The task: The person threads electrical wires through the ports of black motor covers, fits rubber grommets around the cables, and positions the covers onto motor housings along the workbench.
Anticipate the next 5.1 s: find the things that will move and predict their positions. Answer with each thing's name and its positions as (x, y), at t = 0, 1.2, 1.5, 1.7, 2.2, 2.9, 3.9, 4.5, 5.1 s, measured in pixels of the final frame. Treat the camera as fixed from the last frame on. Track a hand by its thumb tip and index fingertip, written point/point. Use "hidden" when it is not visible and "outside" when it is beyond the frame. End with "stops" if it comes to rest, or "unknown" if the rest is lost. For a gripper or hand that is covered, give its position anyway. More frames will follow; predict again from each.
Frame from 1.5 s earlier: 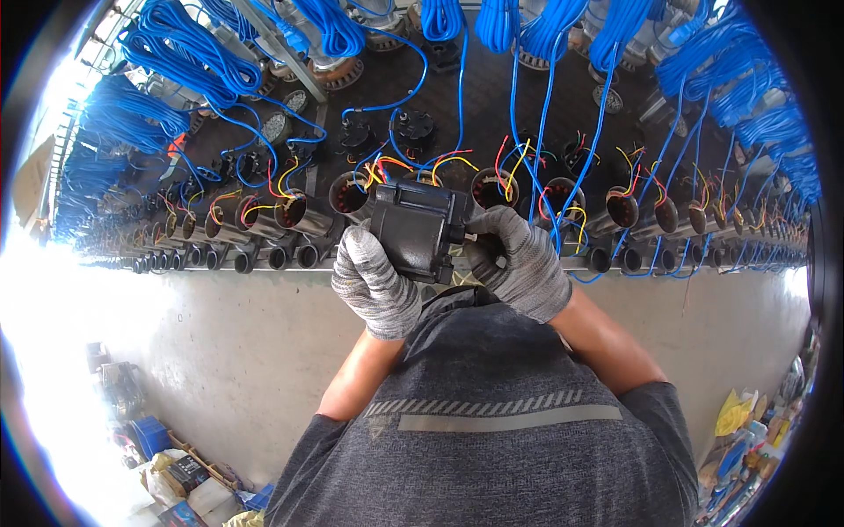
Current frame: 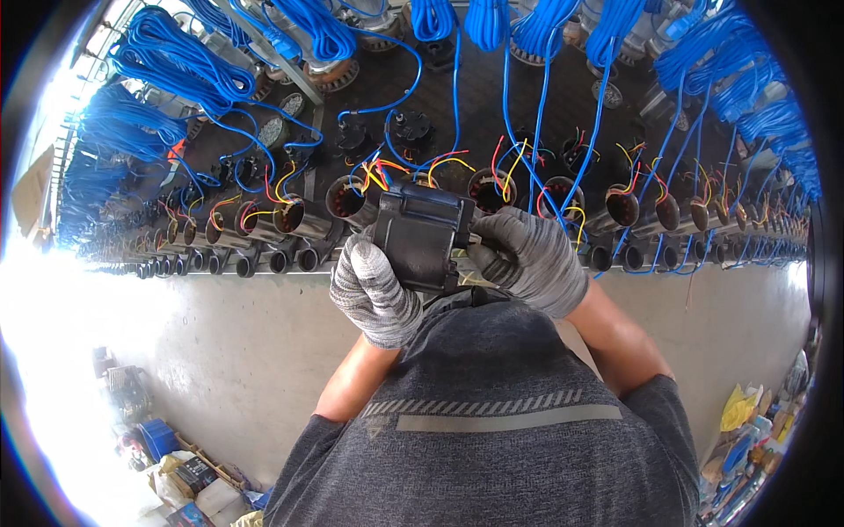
black motor cover: (422, 236) (425, 239) (425, 237) (419, 232) (410, 205) (428, 169) (479, 125) (510, 98) (479, 122)
blue power cable: (506, 119) (508, 117) (513, 116) (523, 111) (510, 105) (479, 60) (456, 59) (457, 66) (459, 82)
left hand: (371, 243)/(391, 232) (424, 253)/(374, 225) (403, 241)/(381, 221) (403, 242)/(357, 209) (358, 193)/(382, 182) (422, 219)/(409, 181) (379, 292)/(381, 293) (377, 305)/(378, 306) (379, 302)/(377, 304)
right hand: (476, 251)/(479, 233) (476, 259)/(474, 236) (470, 250)/(471, 235) (468, 238)/(472, 229) (463, 223)/(475, 215) (467, 123)/(471, 169) (485, 114)/(496, 129) (533, 86)/(531, 96) (479, 113)/(486, 122)

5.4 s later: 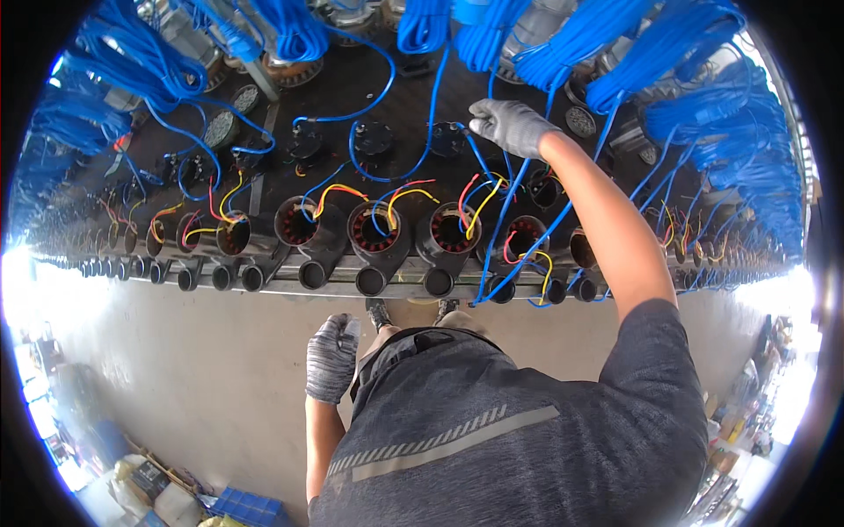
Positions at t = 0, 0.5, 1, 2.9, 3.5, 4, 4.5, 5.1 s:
black motor cover: hidden (505, 179) (505, 179) (468, 153) (521, 229) (510, 284) (532, 289) (520, 291)
blue power cable: (492, 86) (492, 86) (492, 86) (598, 234) (704, 246) (735, 286) (685, 257) (703, 259)
left hand: (353, 325)/(349, 322) (459, 273)/(451, 268) (468, 188)/(463, 186) (470, 157)/(473, 152) (431, 180)/(447, 165) (400, 249)/(423, 218) (488, 244)/(492, 231) (604, 225)/(603, 223)
right hand: (473, 123)/(475, 110) (564, 285)/(569, 283) (564, 275)/(558, 252) (587, 350)/(585, 348) (653, 272)/(656, 249) (614, 322)/(620, 300) (613, 357)/(620, 333) (704, 337)/(709, 316)

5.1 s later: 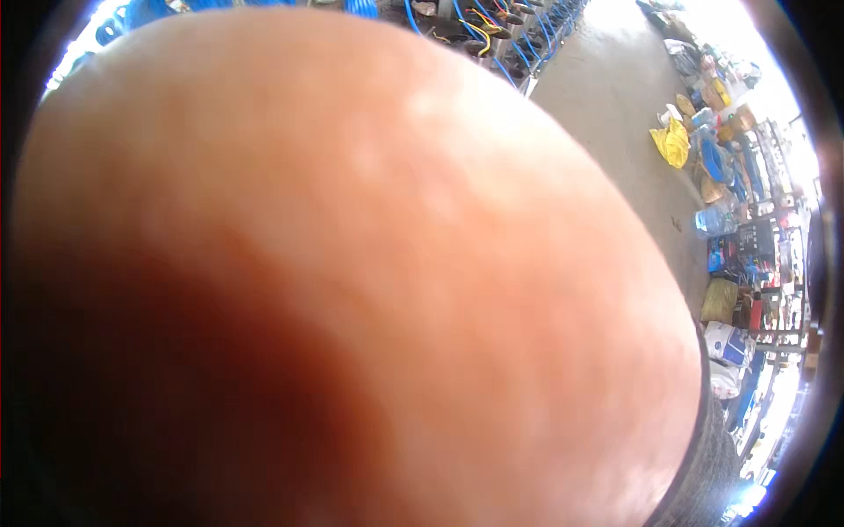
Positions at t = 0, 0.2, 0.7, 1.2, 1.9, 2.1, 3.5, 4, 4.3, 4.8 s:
black motor cover: (208, 448) (207, 450) (204, 456) (206, 444) (208, 446) (208, 445) (235, 429) (234, 436) stops
blue power cable: (160, 354) (153, 360) (137, 373) (150, 376) (152, 377) (154, 374) (172, 349) (180, 325) (178, 332) (178, 348)
left hand: (255, 280)/(266, 267) (243, 290)/(251, 274) (175, 483)/(171, 448) (174, 474)/(176, 436) (178, 473)/(181, 441) (177, 471)/(181, 439) (204, 449)/(213, 424) (206, 460)/(211, 442) (207, 464)/(213, 440) (211, 467)/(216, 449)
right hand: (350, 287)/(322, 258) (310, 283)/(287, 257) (212, 397)/(205, 381) (239, 417)/(225, 408) (231, 415)/(215, 408) (239, 417)/(219, 410) (263, 426)/(198, 392) (279, 390)/(263, 371) (264, 395)/(247, 382) (254, 406)/(238, 389)

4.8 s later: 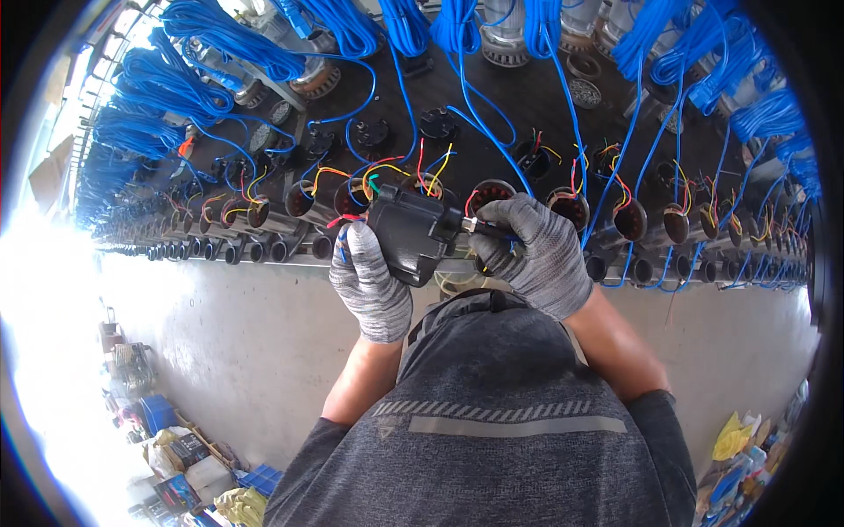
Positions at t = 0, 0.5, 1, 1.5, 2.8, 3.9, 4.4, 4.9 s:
black motor cover: (411, 235) (418, 237) (422, 243) (426, 242) (423, 247) (421, 248) (431, 253) (432, 245)
left hand: (354, 226)/(378, 220) (370, 239)/(392, 232) (375, 247)/(395, 240) (374, 245)/(387, 238) (373, 258)/(389, 243) (360, 256)/(386, 233) (400, 266)/(408, 237) (376, 250)/(409, 224)
right hand: (477, 241)/(487, 215) (472, 243)/(482, 217) (474, 232)/(474, 229) (483, 243)/(493, 216) (486, 224)/(485, 219) (477, 258)/(489, 230) (486, 251)/(493, 236) (485, 253)/(497, 224)

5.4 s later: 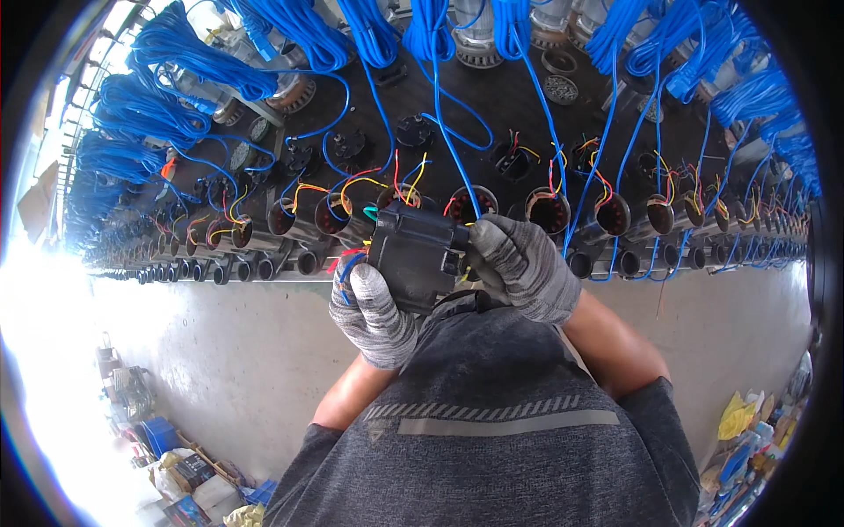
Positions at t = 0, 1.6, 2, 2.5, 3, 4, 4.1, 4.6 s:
black motor cover: (417, 256) (400, 230) (412, 227) (407, 119) (415, 149) (464, 143) stops
blue power cable: (443, 132) (435, 125) (409, 119) (416, 189) (431, 89) (463, 102) stops
blue power cable: (549, 117) (549, 117) (549, 117) (549, 117) (549, 117) (597, 100) (612, 124) (596, 215)
left hand: (361, 263)/(390, 251) (356, 225)/(353, 204) (384, 233)/(363, 207) (393, 218)/(390, 209) (371, 296)/(376, 294) (441, 215)/(440, 209) (499, 173)/(492, 167) (516, 174)/(524, 164)
right hand: (466, 253)/(463, 243) (450, 235)/(464, 220) (469, 222)/(473, 225) (448, 109)/(456, 117) (426, 143)/(432, 143) (593, 225)/(598, 219) (602, 288)/(605, 283) (582, 304)/(580, 292)

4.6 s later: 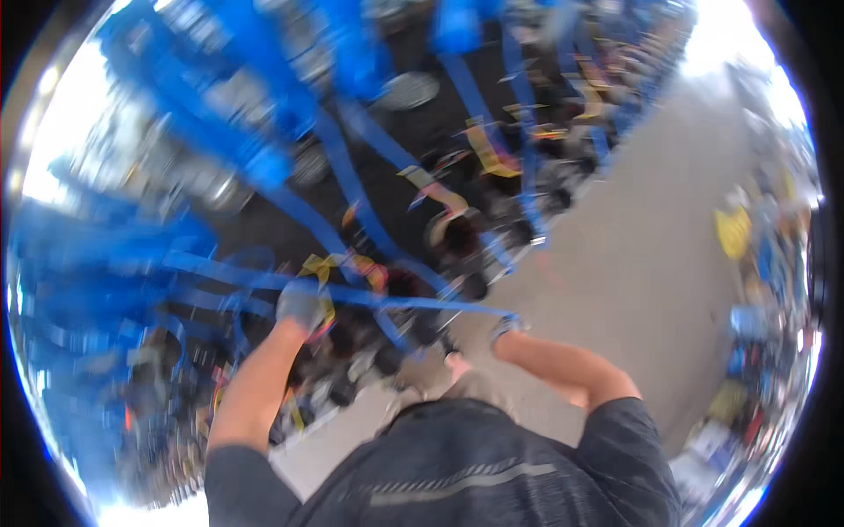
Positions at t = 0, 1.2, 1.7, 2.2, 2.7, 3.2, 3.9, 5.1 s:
black motor cover: hidden (226, 422) (243, 428) (250, 419) (255, 430) (265, 438) (269, 424) (278, 443)
blue power cable: (382, 300) hidden outside outside (167, 513) outside (193, 459) (220, 465)
left hand: (316, 294)/(318, 276) (206, 408)/(216, 390) (215, 429)/(220, 403) (214, 432)/(224, 396) (216, 440)/(225, 406) (227, 444)/(237, 415) (225, 435)/(233, 405) (239, 452)/(251, 419)
right hand: (459, 350)/(453, 338) (315, 426)/(314, 406) (327, 422)/(317, 417) (359, 405)/(336, 400) (373, 409)/(357, 408) (344, 404)/(328, 400) (361, 429)/(339, 432) (346, 421)/(329, 401)

